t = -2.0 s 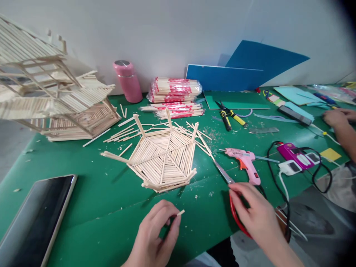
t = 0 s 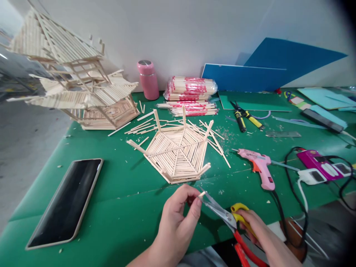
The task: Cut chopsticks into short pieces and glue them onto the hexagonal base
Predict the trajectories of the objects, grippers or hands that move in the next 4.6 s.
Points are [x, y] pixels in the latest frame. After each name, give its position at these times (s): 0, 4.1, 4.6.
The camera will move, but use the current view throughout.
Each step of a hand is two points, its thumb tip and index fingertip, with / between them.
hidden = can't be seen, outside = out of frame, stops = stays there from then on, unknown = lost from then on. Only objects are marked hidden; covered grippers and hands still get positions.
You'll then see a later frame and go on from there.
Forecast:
short chopstick stub: [202, 194] [201, 200] [201, 202]
left hand: [200, 200]/[202, 204] [201, 203]/[202, 219] [201, 205]/[204, 219]

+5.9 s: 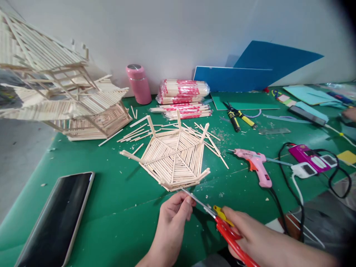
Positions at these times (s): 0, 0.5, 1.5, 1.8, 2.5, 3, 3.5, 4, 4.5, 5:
scissors with red and yellow handles: [216, 217] [215, 215] [217, 218] [217, 218] [218, 218] [219, 219] [224, 229] [228, 231] [224, 229] [225, 228]
short chopstick stub: [191, 196] [190, 194] [192, 195] [192, 196] [192, 196] [192, 196] [198, 205] [203, 209] [201, 207] [201, 211]
left hand: [191, 198]/[195, 202] [189, 196]/[193, 200] [193, 198]/[197, 202] [193, 198]/[197, 199] [193, 200]/[197, 200] [195, 202]/[198, 206] [198, 214]/[209, 215] [203, 214]/[210, 227] [201, 211]/[205, 220] [201, 216]/[208, 226]
right hand: [233, 238]/[224, 236] [232, 237]/[223, 234] [236, 242]/[225, 237] [237, 239]/[224, 235] [237, 240]/[226, 237] [234, 246]/[224, 235] [231, 257]/[222, 231] [237, 263]/[227, 232] [235, 255]/[226, 236] [232, 256]/[225, 232]

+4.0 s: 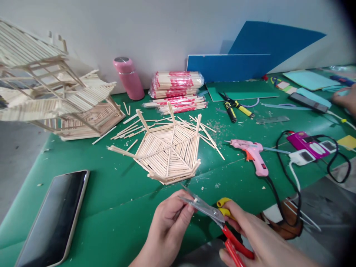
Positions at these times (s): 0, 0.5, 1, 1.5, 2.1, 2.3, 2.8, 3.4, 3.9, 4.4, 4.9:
scissors with red and yellow handles: [221, 220] [219, 218] [218, 218] [218, 216] [218, 207] [218, 206] [240, 187] [229, 173] stops
short chopstick stub: [195, 201] [193, 199] [193, 202] [192, 198] [189, 190] [187, 190] [194, 199] [190, 203] [184, 205] [129, 237] [158, 229]
left hand: [195, 206]/[201, 217] [193, 202]/[198, 211] [193, 208]/[199, 216] [193, 202]/[198, 210] [191, 193]/[191, 204] [191, 192]/[191, 203] [194, 201]/[195, 210] [189, 206]/[193, 210] [182, 209]/[188, 208] [125, 249]/[131, 238] [154, 236]/[160, 233]
right hand: [230, 250]/[221, 221] [228, 242]/[221, 225] [225, 244]/[219, 221] [225, 237]/[222, 227] [229, 222]/[223, 221] [230, 220]/[222, 216] [249, 203]/[245, 186] [198, 204]/[188, 201] [190, 202]/[188, 212] [188, 210]/[184, 212] [181, 215]/[174, 215]

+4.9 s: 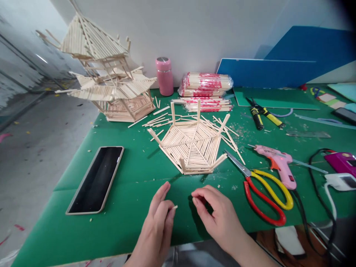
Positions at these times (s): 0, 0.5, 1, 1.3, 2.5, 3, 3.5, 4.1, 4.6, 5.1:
short chopstick stub: [175, 208] [159, 195] [188, 190] [189, 192] hidden [182, 195] stops
long wooden chopstick piece: hidden hidden hidden hidden hidden hidden [223, 116] [215, 186] [200, 189] [198, 179]
left hand: [171, 212]/[177, 212] [157, 199]/[159, 198] [184, 191]/[188, 193] [184, 191]/[188, 193] [181, 190]/[184, 190] [177, 188]/[181, 187] [176, 187]/[180, 182] [172, 183]/[173, 183] [187, 190]/[191, 194] [186, 182]/[190, 186]
right hand: [197, 201]/[191, 200] [177, 194]/[176, 198] [198, 194]/[192, 193] [222, 192]/[215, 186] unknown

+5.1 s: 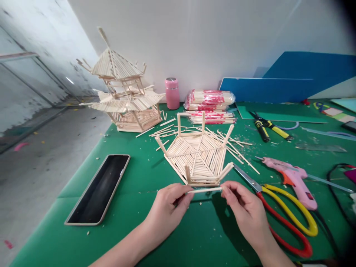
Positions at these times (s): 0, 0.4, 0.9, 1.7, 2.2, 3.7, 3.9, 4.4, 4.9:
long wooden chopstick piece: [205, 190] [205, 190] [203, 195] [191, 192] [190, 193] [185, 192] stops
left hand: [192, 194]/[196, 199] [189, 196]/[194, 198] [190, 199]/[194, 196] [187, 195]/[190, 197] [187, 194]/[188, 199] [215, 206]/[216, 217] [215, 213]/[215, 223] [221, 225]/[221, 231] [229, 214]/[224, 222]
right hand: [225, 192]/[221, 193] [225, 191]/[221, 190] [221, 194]/[217, 196] [206, 207]/[201, 207] [194, 210]/[190, 211] [220, 211]/[218, 201] [222, 218]/[217, 208] [223, 231]/[221, 221] [227, 223]/[223, 216]

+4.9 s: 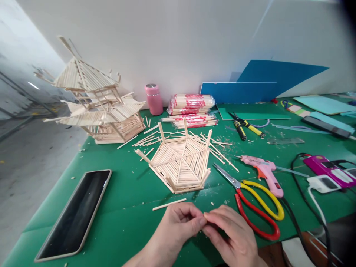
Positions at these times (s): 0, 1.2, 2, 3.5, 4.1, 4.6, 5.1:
short chopstick stub: [174, 217] [174, 217] [174, 217] [185, 228] [195, 230] [190, 226] [191, 234]
left hand: [209, 218]/[205, 227] [208, 196]/[206, 199] [216, 230]/[214, 238] [181, 231]/[186, 237] [188, 239]/[193, 228] [190, 230]/[193, 244] [193, 237]/[196, 251]
right hand: [209, 227]/[204, 220] [240, 197]/[235, 189] [221, 236]/[214, 233] [196, 231]/[188, 222] [202, 230]/[196, 234] [199, 235]/[193, 231] [196, 241]/[190, 239]

